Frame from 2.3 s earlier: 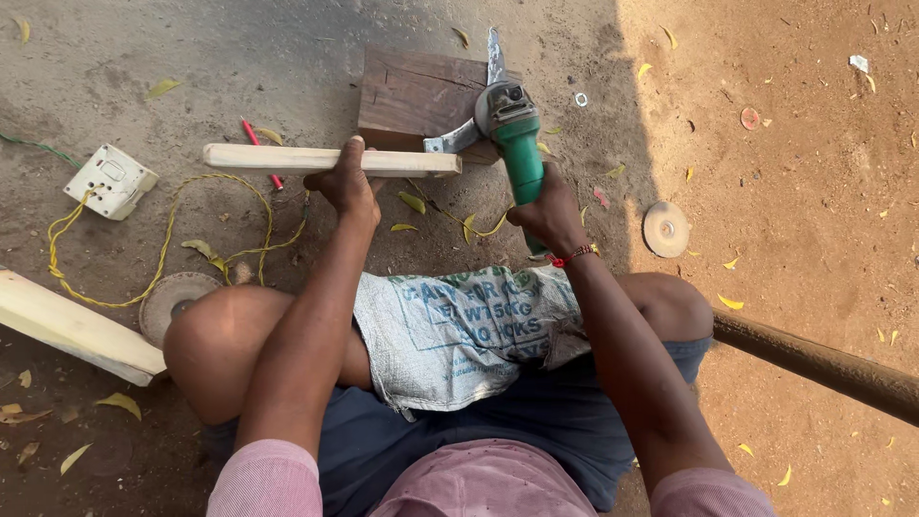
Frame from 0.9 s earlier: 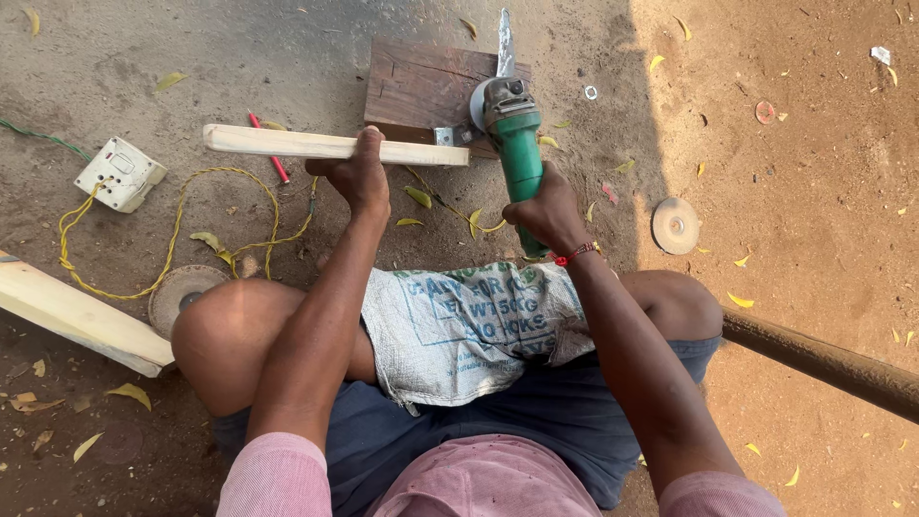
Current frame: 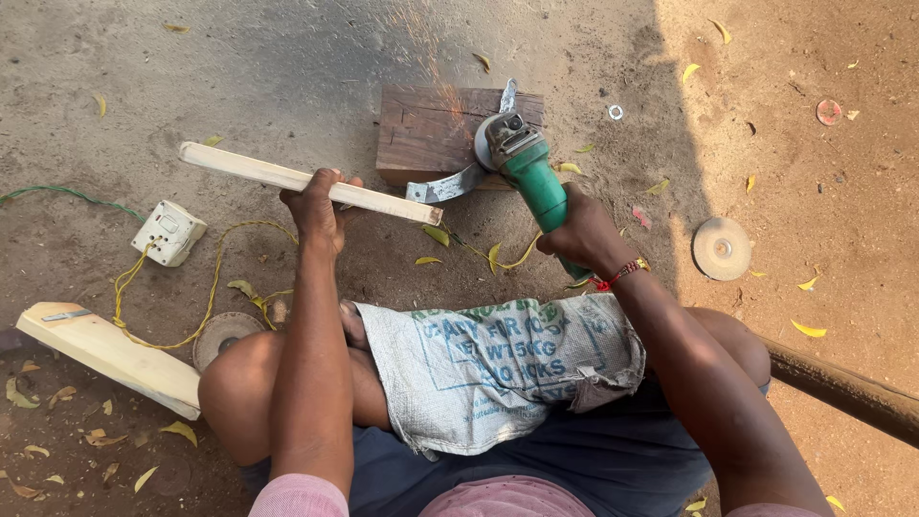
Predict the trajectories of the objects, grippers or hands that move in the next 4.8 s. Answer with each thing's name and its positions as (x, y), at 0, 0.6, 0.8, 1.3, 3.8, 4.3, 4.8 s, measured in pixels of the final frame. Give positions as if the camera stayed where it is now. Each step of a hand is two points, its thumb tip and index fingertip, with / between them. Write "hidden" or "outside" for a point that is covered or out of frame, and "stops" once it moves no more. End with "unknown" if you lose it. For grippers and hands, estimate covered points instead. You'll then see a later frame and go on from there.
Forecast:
green angle grinder: (537, 181) (551, 107) (543, 120) (538, 137) (562, 161) (528, 192) (503, 204)
right hand: (542, 246)/(557, 203) (557, 168)/(576, 132) (557, 185)/(571, 139) (559, 198)/(566, 151) (558, 207)/(569, 154) (542, 248)/(554, 192) (514, 263)/(526, 212)

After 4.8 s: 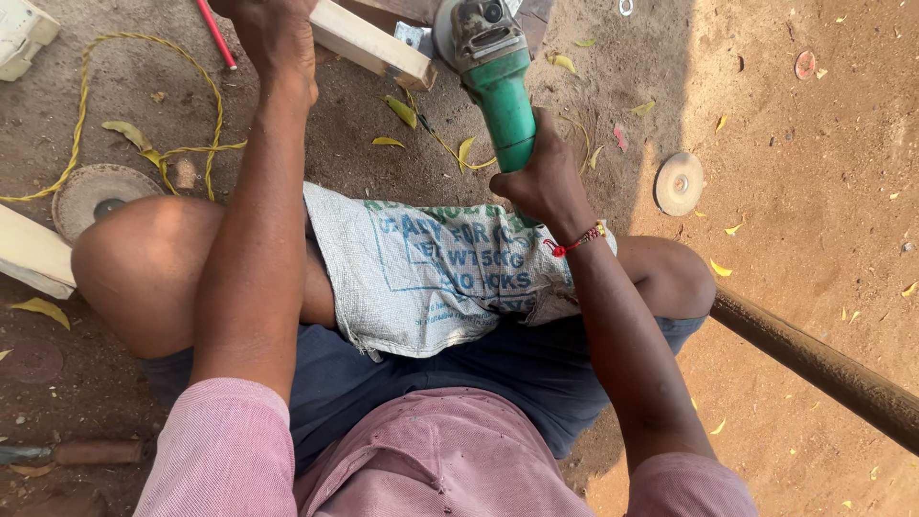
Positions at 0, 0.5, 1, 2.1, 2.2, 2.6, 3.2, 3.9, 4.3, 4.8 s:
green angle grinder: (504, 101) (500, 105) (553, 47) (576, 17) (572, 26) (532, 95) (579, 27) (522, 57) outside (498, 99)
right hand: (502, 178)/(527, 118) (494, 190)/(515, 133) (543, 133)/(566, 80) (558, 105)/(585, 48) (558, 115)/(585, 55) (525, 176)/(550, 116) (547, 117)/(574, 77) (517, 147)/(537, 97) (562, 85)/(589, 37) (501, 182)/(514, 123)

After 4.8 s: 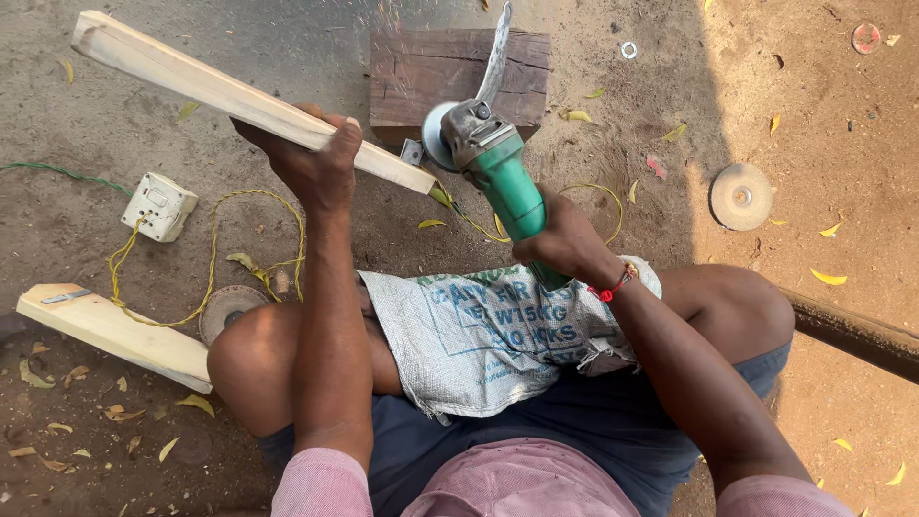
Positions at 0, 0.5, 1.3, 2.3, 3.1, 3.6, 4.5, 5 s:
green angle grinder: (504, 180) (545, 110) (524, 154) (560, 116) (720, 86) (707, 104) (593, 118) (576, 132)
wooden board with curved metal blade: (263, 112) (263, 100) (404, 91) (401, 131) (417, 308) (396, 311) (474, 294) (479, 279)
left hand: (345, 127)/(250, 99) (350, 123)/(303, 97) (438, 113)/(384, 47) (452, 78)/(424, 64) (465, 346)/(367, 298) (447, 350)/(337, 290) (508, 314)/(442, 250) (508, 295)/(444, 248)
right hand: (521, 250)/(527, 194) (557, 176)/(571, 125) (533, 226)/(524, 180) (558, 188)/(579, 143) (673, 159)/(690, 123) (666, 176)/(682, 136) (579, 168)/(606, 88) (565, 157)/(583, 121)

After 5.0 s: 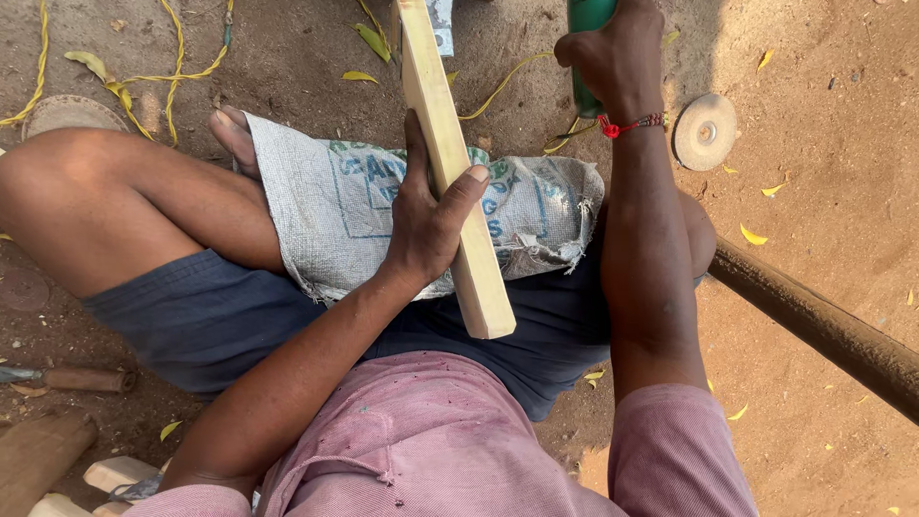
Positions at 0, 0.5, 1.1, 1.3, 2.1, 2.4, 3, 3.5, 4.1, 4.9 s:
green angle grinder: (589, 17) (598, 20) (565, 6) (543, 8) (542, 20) (544, 19) (531, 20) (548, 1) outside outside
wooden board with curved metal blade: (448, 158) (445, 158) (442, 162) (429, 156) (417, 170) (416, 171) (436, 188) (457, 216) (467, 226) (479, 223)
left hand: (482, 180)/(411, 116) (474, 173)/(408, 110) (466, 176)/(420, 99) (452, 176)/(406, 90) (439, 178)/(403, 99) (439, 178)/(409, 107) (466, 186)/(425, 120) (486, 211)/(438, 146) (493, 222)/(433, 153) (510, 224)/(425, 163)
right hand: (569, 48)/(600, 5) (584, 46)/(609, 12) (545, 68)/outside (550, 102)/outside (550, 121)/(567, 7) (548, 119)/(566, 6) (538, 119)/(558, 10) (542, 103)/outside (570, 84)/(625, 1) (566, 75)/outside

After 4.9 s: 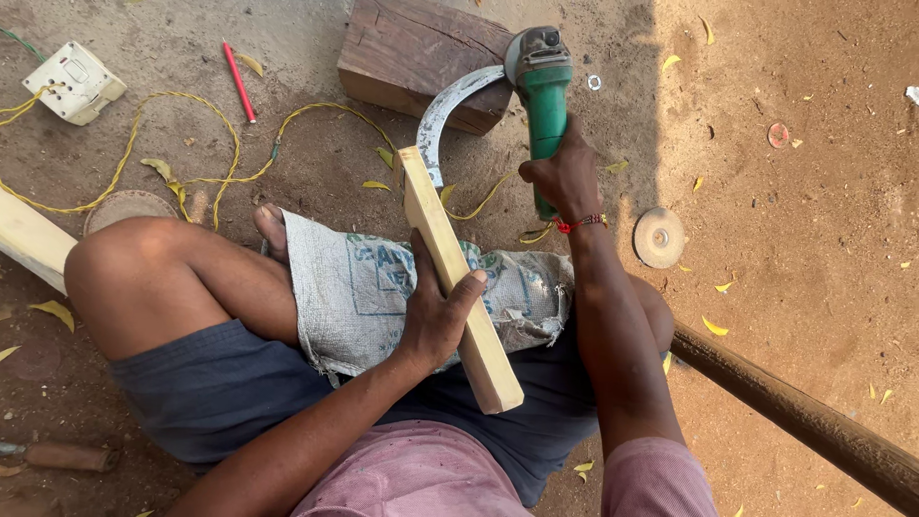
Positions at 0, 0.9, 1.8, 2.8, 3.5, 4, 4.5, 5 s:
green angle grinder: (546, 103) (536, 109) (520, 112) (467, 153) (582, 102) (563, 121) (464, 147) (529, 64)
wooden board with curved metal blade: (457, 279) (454, 273) (441, 267) (396, 256) (393, 243) (243, 100) (221, 69) (206, 56)
left hand: (482, 276)/(413, 231) (477, 274)/(409, 229) (461, 264)/(407, 216) (414, 256)/(406, 234) (396, 236)/(377, 181) (283, 108)/(245, 77) (280, 80)/(243, 62) (272, 76)/(237, 57)
right hand: (528, 169)/(559, 117) (521, 177)/(552, 127) (511, 179)/(538, 125) (489, 219)/(488, 155) (549, 152)/(568, 126) (539, 192)/(562, 147) (468, 224)/(483, 165) (521, 133)/(545, 91)

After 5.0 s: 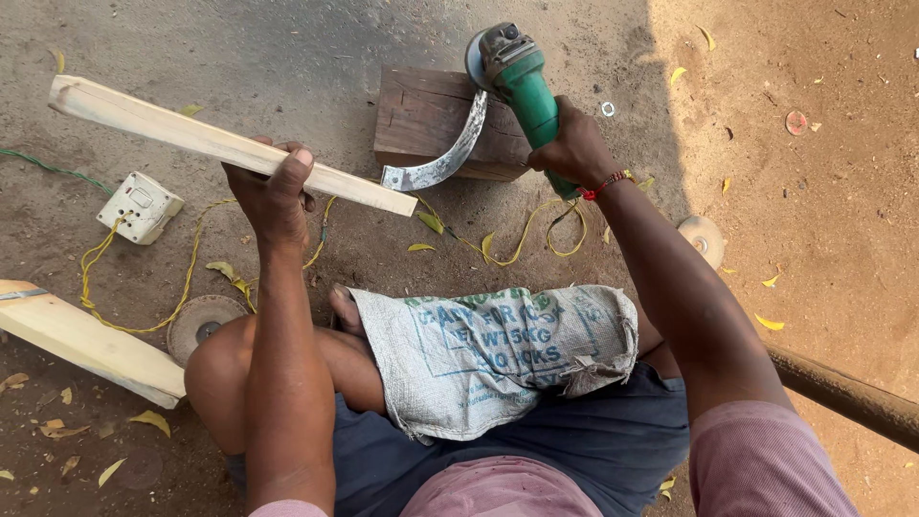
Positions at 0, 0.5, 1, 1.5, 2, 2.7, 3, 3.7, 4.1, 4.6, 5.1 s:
green angle grinder: (530, 98) (500, 184) (536, 71) (552, 193) (529, 193) (583, 158) (509, 186) (503, 187) (496, 192) (483, 193) (495, 187)
wooden board with curved metal blade: (241, 151) (246, 147) (250, 151) (482, 315) (508, 323) (312, 232) (271, 151) (359, 229) (336, 210) (320, 191) (310, 171)
left hand: (304, 158)/(266, 144) (308, 150)/(269, 139) (338, 171)/(291, 144) (488, 309)/(495, 302) (502, 315)/(511, 295) (419, 237)/(354, 199) (343, 157)/(317, 156) (404, 229)/(358, 160) (408, 222)/(362, 164) (385, 226)/(334, 157) (378, 219)/(338, 150)
right hand: (533, 163)/(548, 119) (513, 252)/(516, 201) (556, 138)/(562, 99) (571, 264)/(563, 205) (553, 255)/(545, 201) (577, 225)/(588, 191) (528, 260)/(524, 203) (524, 258)/(525, 213) (518, 266)/(516, 213) (507, 265)/(506, 212) (511, 258)/(512, 215)

